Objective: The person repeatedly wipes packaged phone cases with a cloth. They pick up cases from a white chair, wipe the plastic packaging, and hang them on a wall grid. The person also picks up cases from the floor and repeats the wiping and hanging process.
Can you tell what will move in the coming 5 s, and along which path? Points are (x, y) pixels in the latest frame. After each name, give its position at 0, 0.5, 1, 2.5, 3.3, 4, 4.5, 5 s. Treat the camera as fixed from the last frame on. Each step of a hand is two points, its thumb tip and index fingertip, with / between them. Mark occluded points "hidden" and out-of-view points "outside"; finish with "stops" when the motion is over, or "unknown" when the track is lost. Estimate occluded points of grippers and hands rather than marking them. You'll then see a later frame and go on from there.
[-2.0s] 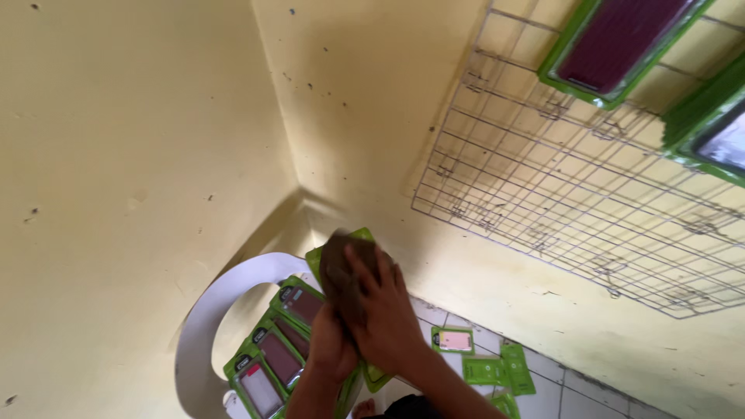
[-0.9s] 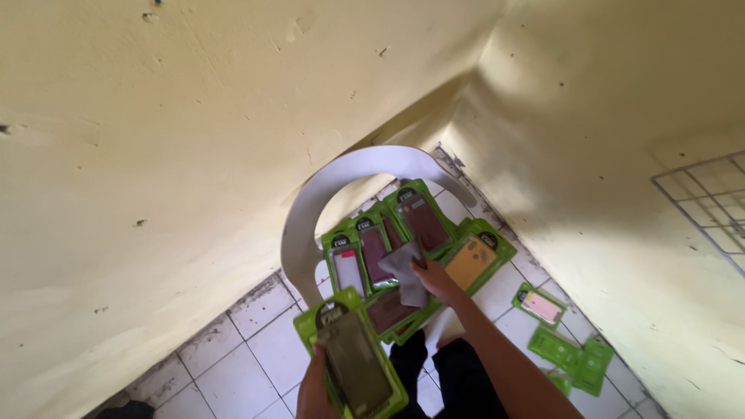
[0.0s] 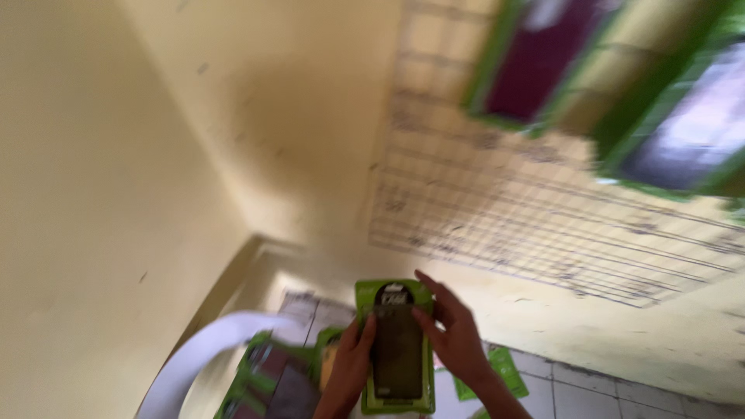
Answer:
dark gray-brown cloth: (292, 382) (292, 382) (292, 382) (292, 382) (353, 369) (371, 391) (377, 400) (347, 393)
smoky gray phone case in green packaging: (396, 347) (588, 121) (601, 40) hidden hidden hidden hidden hidden
maroon phone case in green packaging: (264, 415) (264, 415) (264, 415) (264, 415) (264, 415) (280, 399) (290, 400) outside
left hand: (371, 322)/(381, 320) (564, 85)/(596, 14) (581, 1)/outside outside (322, 405)/(294, 408) (319, 416)/(299, 415) outside outside
right hand: (417, 313)/(422, 273) (646, 88)/(686, 32) outside (351, 386)/(355, 373) (428, 359)/(421, 359) (424, 396)/(426, 406) (408, 400)/(411, 406) (358, 404)/(361, 387)

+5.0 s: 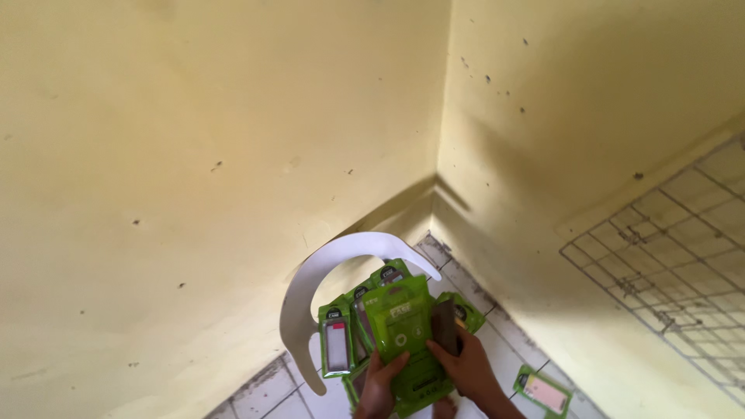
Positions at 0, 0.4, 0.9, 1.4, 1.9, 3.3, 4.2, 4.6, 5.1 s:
dark gray-brown cloth: (445, 326) (418, 303) (442, 304) (500, 273) (419, 365) (374, 392) (367, 317) (361, 335) (376, 318)
maroon phone case in green packaging: (405, 343) (400, 351) (417, 387) (451, 352) (413, 321) (340, 352) (285, 399) (283, 387) (348, 397)
left hand: (402, 355)/(399, 334) (382, 330)/(409, 315) (408, 339)/(417, 319) (406, 329)/(437, 316) (369, 301)/(405, 277) (302, 333)/(329, 316) (258, 382)/(285, 376) (261, 372)/(287, 365) (334, 358)/(345, 365)
right hand: (436, 341)/(443, 331) (415, 329)/(423, 290) (412, 343)/(397, 300) (487, 324)/(491, 273) (443, 393)/(421, 360) outside/(364, 416) (360, 327)/(368, 329) (365, 334)/(372, 330) (420, 359)/(413, 354)

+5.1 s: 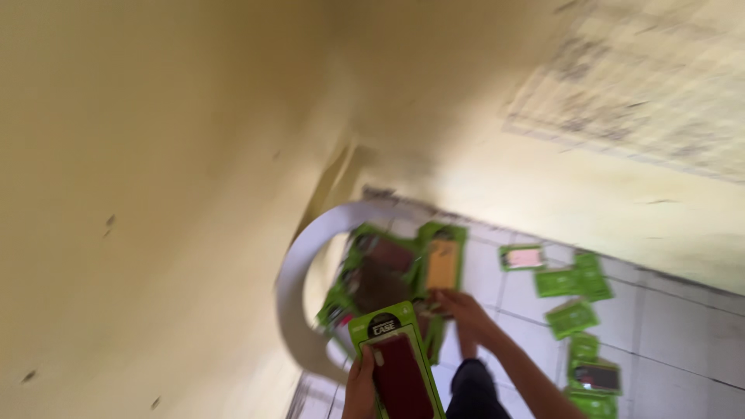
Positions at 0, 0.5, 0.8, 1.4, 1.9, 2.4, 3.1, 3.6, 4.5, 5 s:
dark gray-brown cloth: (378, 283) (378, 283) (378, 283) (378, 283) (378, 283) (378, 283) (378, 283) (378, 283) (388, 300) (555, 299)
maroon phone case in green packaging: (398, 370) (488, 268) (526, 226) outside outside outside stops
translucent phone case with red sticker in green packaging: (340, 327) (340, 327) (340, 327) (340, 327) (340, 327) (340, 327) (340, 327) (340, 327) (344, 309) (479, 350)
left hand: (364, 345)/(377, 343) (522, 267)/(518, 269) (621, 217)/(610, 228) unknown
right hand: (440, 295)/(430, 294) (578, 289)/(566, 274) (677, 248)/(664, 228) unknown

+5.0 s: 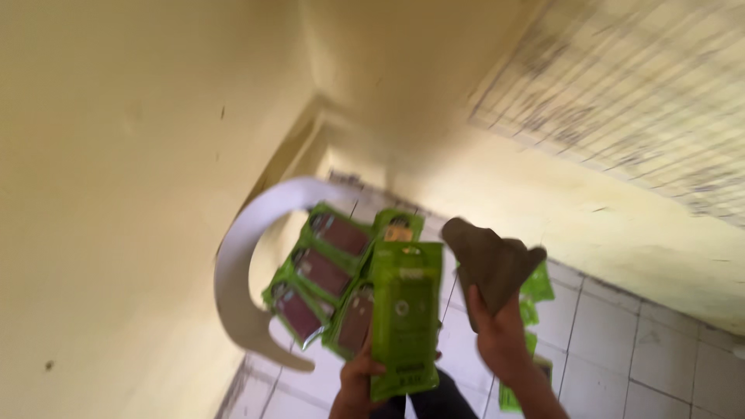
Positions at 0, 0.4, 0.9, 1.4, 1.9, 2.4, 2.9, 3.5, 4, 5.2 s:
dark gray-brown cloth: (491, 262) (588, 341) outside (605, 403) (519, 388) (601, 313) outside (417, 370) (357, 270) (376, 296)
translucent phone case with red sticker in green packaging: (405, 317) (485, 381) (514, 299) (483, 324) (465, 315) (431, 351) (385, 350) (357, 346) (312, 323) (575, 349)
left hand: (373, 373)/(396, 317) (470, 328)/(488, 304) (501, 280)/(529, 274) (480, 318)/(478, 285) (429, 333)/(474, 304) (408, 340)/(429, 308) (352, 355)/(385, 322) (350, 344)/(328, 320) (293, 323)/(288, 311) (572, 360)/(586, 336)
right hand: (470, 292)/(475, 265) (534, 365)/(547, 305) outside/(565, 395) (614, 373)/(580, 357) outside/(479, 372) (565, 328)/(544, 319) outside/(419, 408) (402, 374)/(418, 355) (358, 274)/(364, 268) (565, 380)/(579, 345)

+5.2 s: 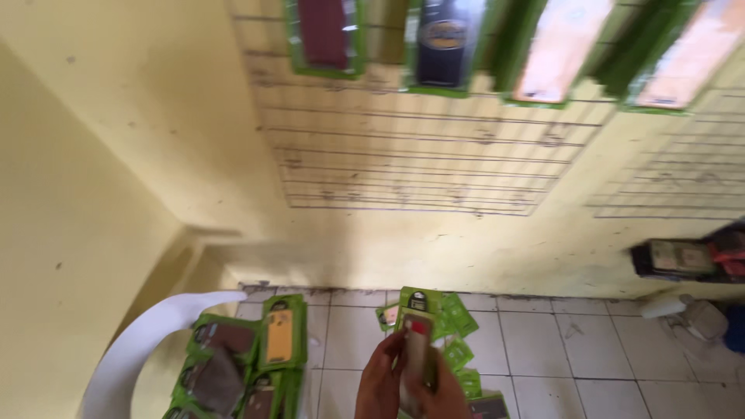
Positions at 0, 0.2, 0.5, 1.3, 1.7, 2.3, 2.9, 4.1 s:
translucent phone case with red sticker in green packaging: (418, 349) (443, 349) (429, 322) (370, 112) (340, 6) (346, 1) (381, 11) hidden
maroon phone case with fingerprint hole in green packaging: (258, 399) (258, 399) hidden hidden hidden hidden hidden (290, 394)
left hand: (384, 357)/(398, 333) (419, 359)/(406, 332) (418, 336)/(393, 300) (338, 102)/(335, 58) outside outside (253, 259)/(245, 248) (312, 403)/(277, 397)
right hand: (408, 378)/(417, 344) (450, 362)/(450, 342) (442, 341)/(445, 316) (384, 112)/(387, 54) outside (347, 2)/outside (339, 235)/(337, 220) (276, 361)/(278, 358)

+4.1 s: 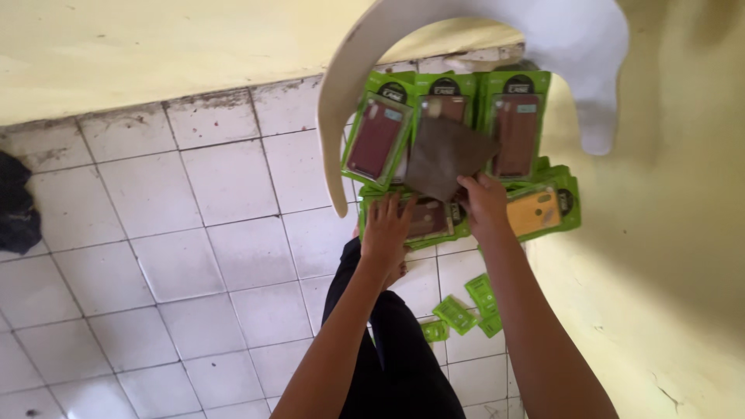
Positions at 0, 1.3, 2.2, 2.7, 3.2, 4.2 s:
left hand: (408, 250)/(410, 195) outside unknown
right hand: (461, 177)/(464, 173) outside unknown

